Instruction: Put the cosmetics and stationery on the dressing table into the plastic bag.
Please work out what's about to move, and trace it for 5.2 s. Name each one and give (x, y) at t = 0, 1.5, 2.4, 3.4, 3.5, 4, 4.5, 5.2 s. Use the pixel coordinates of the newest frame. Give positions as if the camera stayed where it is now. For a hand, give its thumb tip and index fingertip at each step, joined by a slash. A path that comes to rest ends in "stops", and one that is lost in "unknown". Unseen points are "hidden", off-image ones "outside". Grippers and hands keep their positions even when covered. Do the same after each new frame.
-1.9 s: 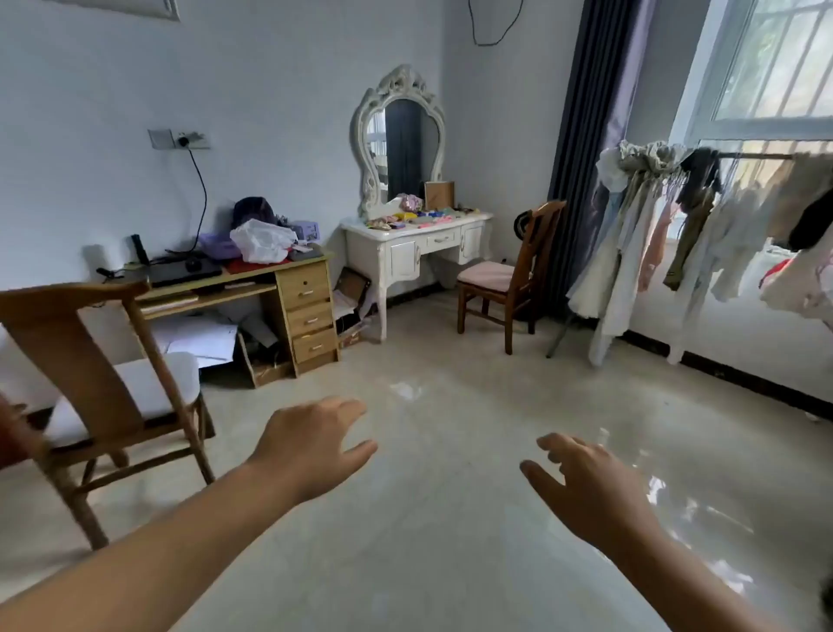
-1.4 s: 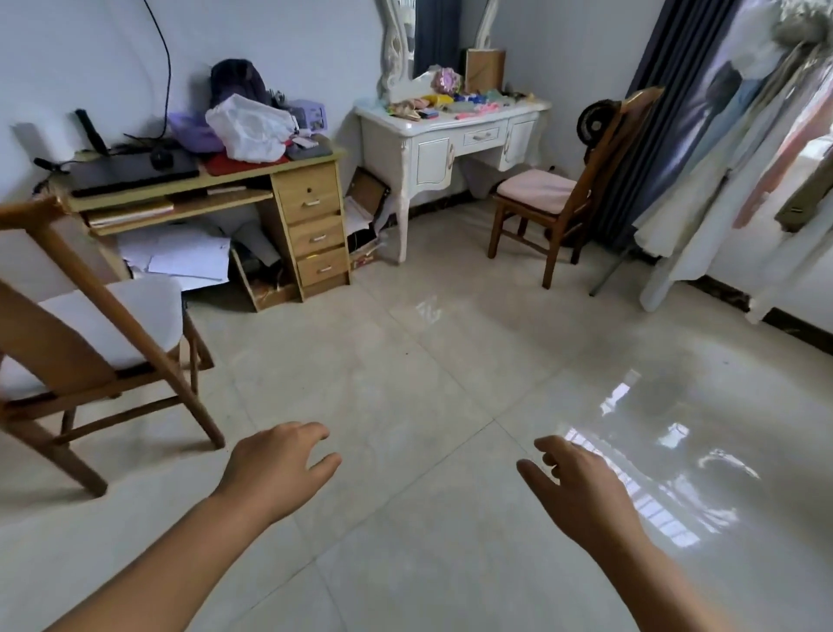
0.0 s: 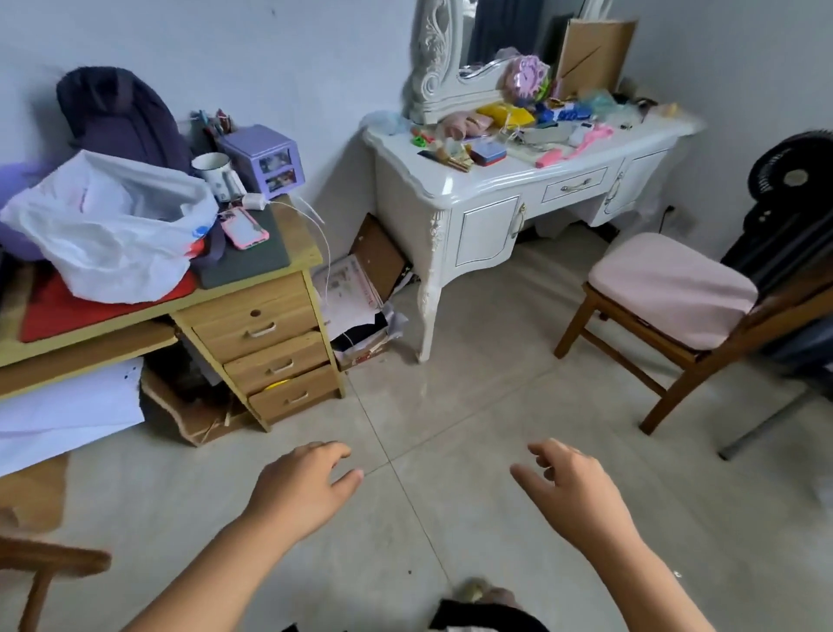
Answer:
bronze cosmetic tube: (445, 160) (445, 160) (445, 160) (445, 161) (445, 163) (431, 164) (439, 151) (378, 138)
small blue and red labelled box: (488, 152) (488, 152) (488, 152) (488, 152) (488, 152) (487, 151) (482, 165) (409, 132)
left hand: (364, 461)/(354, 440) (464, 144)/(456, 148) (378, 179)/(370, 185) (453, 151)/(444, 143) (457, 153)/(442, 144) (439, 160)/(428, 159) (447, 146)/(443, 149) (387, 138)/(382, 135)
right hand: (513, 459)/(526, 439) (501, 138)/(501, 138) (389, 150)/(384, 153) (468, 145)/(471, 146) (471, 145)/(474, 145) (477, 147)/(477, 145) (485, 163)/(469, 138) (412, 133)/(392, 115)

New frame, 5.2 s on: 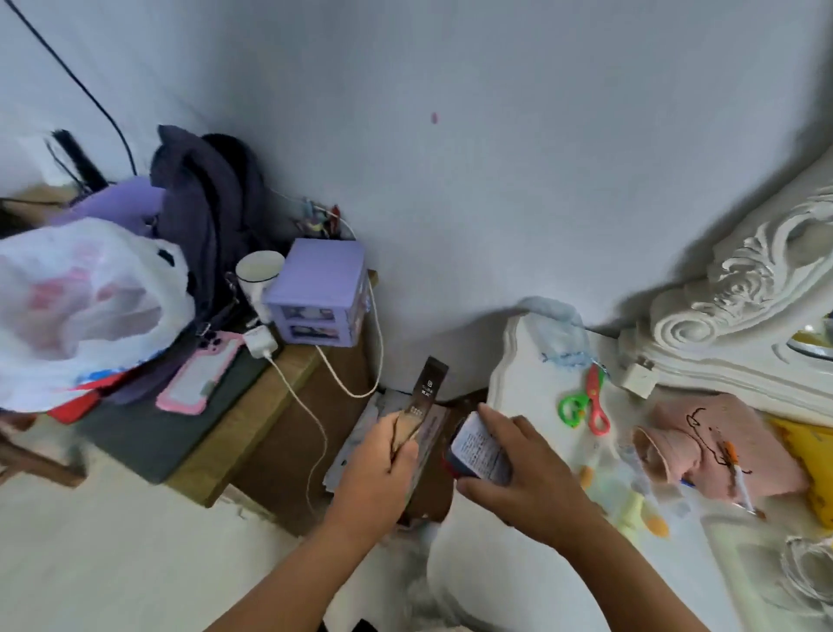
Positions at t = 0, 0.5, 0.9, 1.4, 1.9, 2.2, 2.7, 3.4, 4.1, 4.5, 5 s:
bronze cosmetic tube: (411, 414) (95, 380) (14, 326) (87, 287) (126, 305) stops
small blue and red labelled box: (479, 451) (180, 390) (110, 317) (115, 266) (145, 301) stops
clear bottle with orange cap: (590, 469) (590, 469) (590, 469) (590, 469) (590, 469) (590, 469) (590, 469) (590, 469) (590, 469) (614, 477) (581, 483)
left hand: (415, 435)/(420, 418) (82, 403)/(81, 373) (8, 334)/outside (91, 269)/(69, 258) (117, 300)/(114, 292) (116, 280)/(119, 277) (161, 298)/(165, 295) (460, 547)/(467, 545) (617, 493)/(605, 454) (621, 491)/(609, 461) (568, 489)/(579, 466)
right hand: (451, 480)/(472, 396) (145, 373)/(164, 364) (89, 313)/(101, 306) (102, 259)/(121, 239) (145, 281)/(155, 275) (129, 271)/(140, 260) (200, 321)/(216, 316) (511, 604)/(530, 600) (639, 545)/(656, 544) (631, 524)/(645, 529) (626, 546)/(636, 542)

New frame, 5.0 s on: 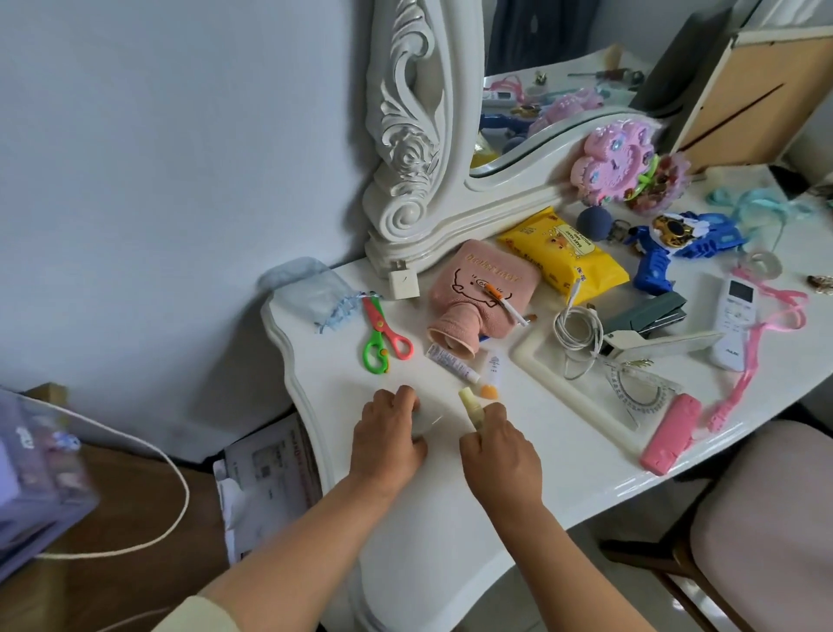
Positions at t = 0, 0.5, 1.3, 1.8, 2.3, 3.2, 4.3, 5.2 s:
clear bottle with orange cap: (422, 420) (271, 538) outside outside outside outside stops
pale yellow tube: (472, 409) (364, 493) outside outside outside stops
light blue mesh pouch: (314, 292) (314, 292) (314, 292) (314, 292) (314, 292) (314, 292) (314, 292) (320, 338)
red and green scissors: (381, 336) (381, 336) (381, 336) (381, 336) (381, 336) (381, 336) (381, 336) (374, 321)
left hand: (417, 430)/(412, 403) (284, 554)/(250, 540) outside outside outside outside (350, 368)/(327, 333) (330, 324)/(328, 325)
right hand: (481, 435)/(485, 424) (359, 519)/(363, 508) outside outside outside outside/(228, 631) (390, 381)/(403, 356) (363, 349)/(375, 311)

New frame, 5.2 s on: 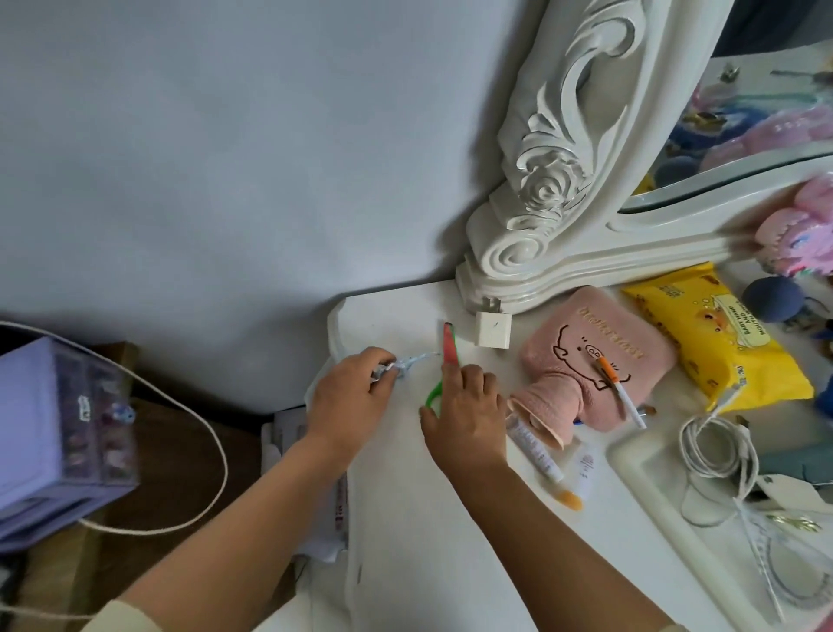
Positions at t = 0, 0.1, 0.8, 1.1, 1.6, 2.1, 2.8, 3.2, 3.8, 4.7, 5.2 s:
light blue mesh pouch: (383, 371) (377, 380) (182, 556) outside outside outside outside stops
red and green scissors: (448, 366) (447, 367) (257, 451) outside outside outside outside outside stops
white tube with orange cap: (541, 460) (541, 460) (541, 460) (541, 460) (541, 460) (541, 460) (541, 460) (541, 460) (541, 460) (550, 482) (507, 495)
left hand: (397, 363)/(394, 359) (395, 370)/(387, 362) (165, 563)/(161, 588) outside outside outside outside outside outside (529, 475)/(551, 448) (520, 494)/(505, 479)
right hand: (428, 398)/(451, 354) (428, 401)/(456, 335) (225, 523)/(233, 458) outside outside outside outside outside outside/(577, 630) (590, 505)/(592, 468) (573, 497)/(572, 462)

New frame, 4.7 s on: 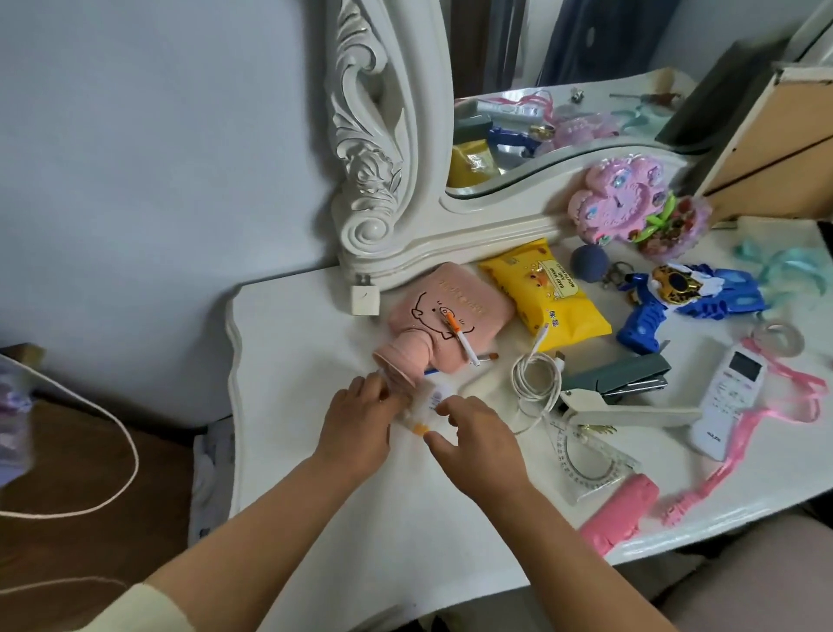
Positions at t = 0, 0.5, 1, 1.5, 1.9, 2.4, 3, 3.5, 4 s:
white tube with orange cap: (407, 418) (359, 425) (309, 538) outside outside outside outside outside hidden
small translucent white case: (436, 397) (431, 398) (393, 494) outside outside outside outside outside hidden
left hand: (388, 414)/(409, 392) (368, 421)/(361, 415) (330, 521)/(328, 512) outside outside outside outside outside outside
right hand: (427, 425)/(435, 400) (424, 427)/(425, 400) (376, 499)/(382, 471) outside outside outside outside outside outside

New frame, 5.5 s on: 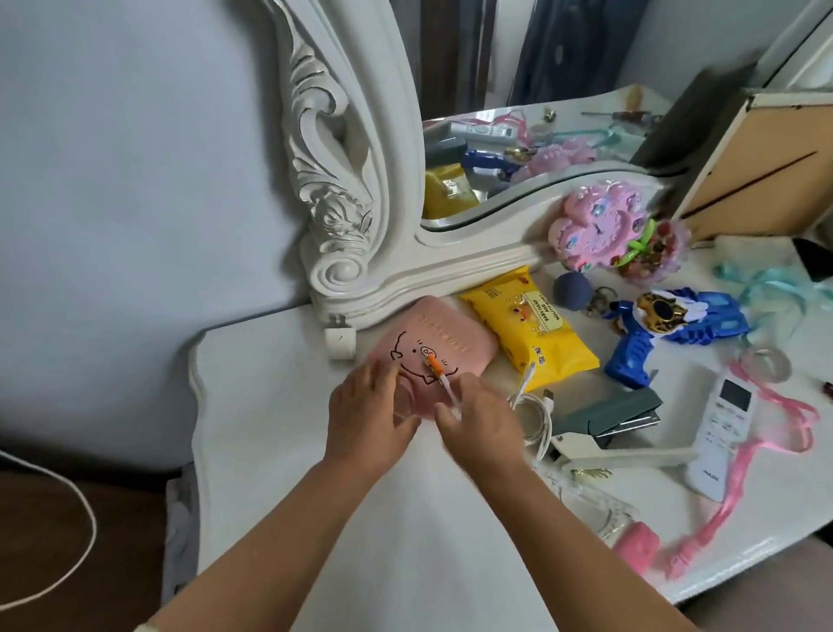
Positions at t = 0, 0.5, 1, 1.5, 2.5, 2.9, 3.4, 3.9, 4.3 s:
pink hot water bottle: (427, 354) (426, 355) (311, 455) outside hidden outside outside outside outside
orange and white pen: (444, 381) (464, 362) (385, 423) outside hidden outside outside outside hidden
left hand: (418, 409)/(395, 360) (411, 408)/(390, 335) (311, 522)/(269, 462) outside unknown
right hand: (442, 398)/(450, 384) (464, 380)/(454, 351) (394, 417)/(391, 424) outside outside outside outside outside outside

